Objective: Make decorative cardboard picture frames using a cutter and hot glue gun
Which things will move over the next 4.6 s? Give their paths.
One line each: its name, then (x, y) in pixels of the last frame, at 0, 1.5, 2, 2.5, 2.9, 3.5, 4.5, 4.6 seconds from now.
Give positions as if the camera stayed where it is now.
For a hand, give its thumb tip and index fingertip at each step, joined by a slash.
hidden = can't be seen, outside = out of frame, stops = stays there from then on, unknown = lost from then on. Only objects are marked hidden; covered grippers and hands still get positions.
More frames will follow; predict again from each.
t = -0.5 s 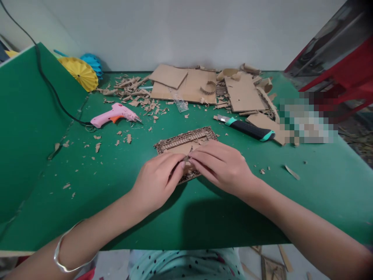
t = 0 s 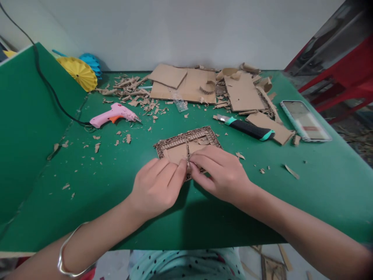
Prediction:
left hand: (184, 171)/(185, 163) (181, 167)/(183, 161) (181, 167)/(185, 160) (182, 168)/(186, 163) (183, 168)/(182, 164) (187, 172)/(181, 174) (183, 163)/(185, 160) (185, 165)/(187, 161)
right hand: (192, 164)/(189, 167) (203, 150)/(199, 155) (189, 161)/(190, 169) (194, 163)/(195, 171) (194, 164)/(193, 170) (192, 179)/(186, 180) (198, 153)/(200, 136) (196, 157)/(199, 139)

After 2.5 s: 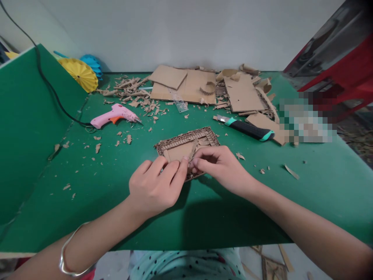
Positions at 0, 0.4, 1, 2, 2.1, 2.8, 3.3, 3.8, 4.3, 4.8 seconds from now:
left hand: (183, 168)/(186, 163) (183, 168)/(183, 164) (188, 172)/(182, 174) (183, 164)/(186, 160) (185, 165)/(188, 161) (181, 165)/(188, 159) (183, 168)/(186, 161) (183, 168)/(190, 161) stops
right hand: (194, 163)/(196, 172) (194, 164)/(194, 171) (192, 179)/(186, 180) (198, 153)/(201, 137) (196, 157)/(200, 139) (191, 162)/(196, 144) (191, 162)/(196, 145) (191, 162)/(198, 146) (192, 161)/(200, 148) (194, 160)/(213, 152)

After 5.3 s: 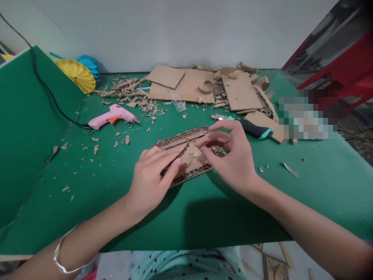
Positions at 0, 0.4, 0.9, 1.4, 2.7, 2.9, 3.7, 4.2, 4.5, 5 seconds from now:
left hand: (179, 160)/(182, 157) (181, 165)/(185, 157) (179, 164)/(184, 158) (180, 165)/(185, 158) (179, 159)/(186, 150) (180, 162)/(186, 154) (180, 157)/(184, 160) (178, 165)/(183, 155) stops
right hand: (202, 149)/(208, 132) (188, 161)/(198, 143) (188, 161)/(199, 145) (188, 160)/(199, 144) (194, 158)/(201, 146) (194, 158)/(199, 145) (191, 165)/(197, 167) (188, 160)/(200, 145) (187, 161)/(199, 145) (187, 163)/(198, 146)

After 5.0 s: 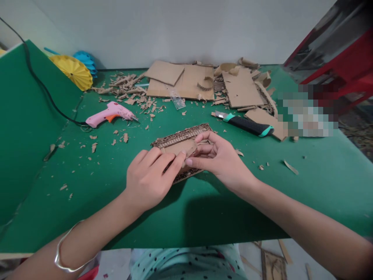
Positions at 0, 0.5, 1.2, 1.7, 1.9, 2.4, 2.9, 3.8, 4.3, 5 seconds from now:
left hand: (175, 161)/(185, 155) (182, 162)/(192, 161) (182, 161)/(189, 158) (187, 167)/(194, 161) (187, 167)/(193, 163) (183, 163)/(188, 164) (178, 165)/(182, 157) (177, 167)/(183, 159) (182, 157)/(184, 168) (182, 162)/(189, 155)
right hand: (186, 161)/(198, 144) (188, 163)/(204, 147) (190, 158)/(198, 143) (196, 156)/(196, 154) (198, 155)/(198, 154) (197, 153)/(208, 144) (188, 161)/(197, 144) (187, 164)/(197, 145) (191, 158)/(211, 148) (197, 154)/(195, 145)

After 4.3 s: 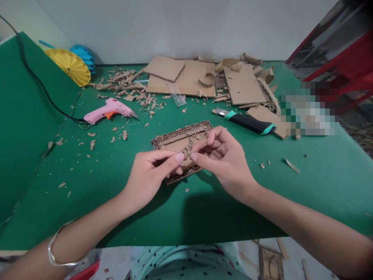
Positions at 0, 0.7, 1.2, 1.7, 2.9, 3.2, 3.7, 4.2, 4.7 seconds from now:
left hand: (182, 155)/(184, 166) (182, 160)/(190, 153) (183, 162)/(191, 156) (177, 162)/(183, 154) (185, 158)/(192, 157) (185, 160)/(190, 165) (183, 155)/(188, 156) (182, 161)/(188, 154) (184, 154)/(188, 161)
right hand: (191, 157)/(212, 146) (198, 152)/(196, 143) (201, 150)/(201, 143) (186, 159)/(197, 141) (196, 156)/(191, 155) (194, 162)/(186, 165) (211, 137)/(209, 135) (193, 155)/(195, 142) (200, 155)/(200, 161)

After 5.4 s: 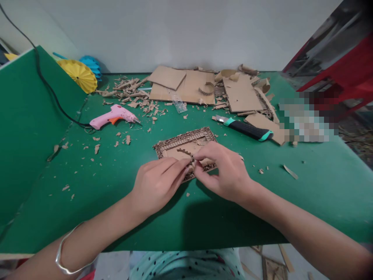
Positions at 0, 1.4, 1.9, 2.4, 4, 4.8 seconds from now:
rectangular cardboard picture frame: (189, 155) (189, 155) (202, 146) (214, 113) hidden hidden
narrow corrugated cardboard strip: (189, 156) (160, 134) (152, 130) (148, 128) (142, 125) (141, 123)
left hand: (186, 171)/(191, 163) (157, 138)/(158, 148) (154, 134)/(146, 138) (150, 131)/(141, 134) (142, 128)/(137, 131) (142, 127)/(136, 132)
right hand: (200, 161)/(193, 159) (205, 144)/(209, 131) (218, 130)/(214, 122) (233, 122)/(235, 110) unknown

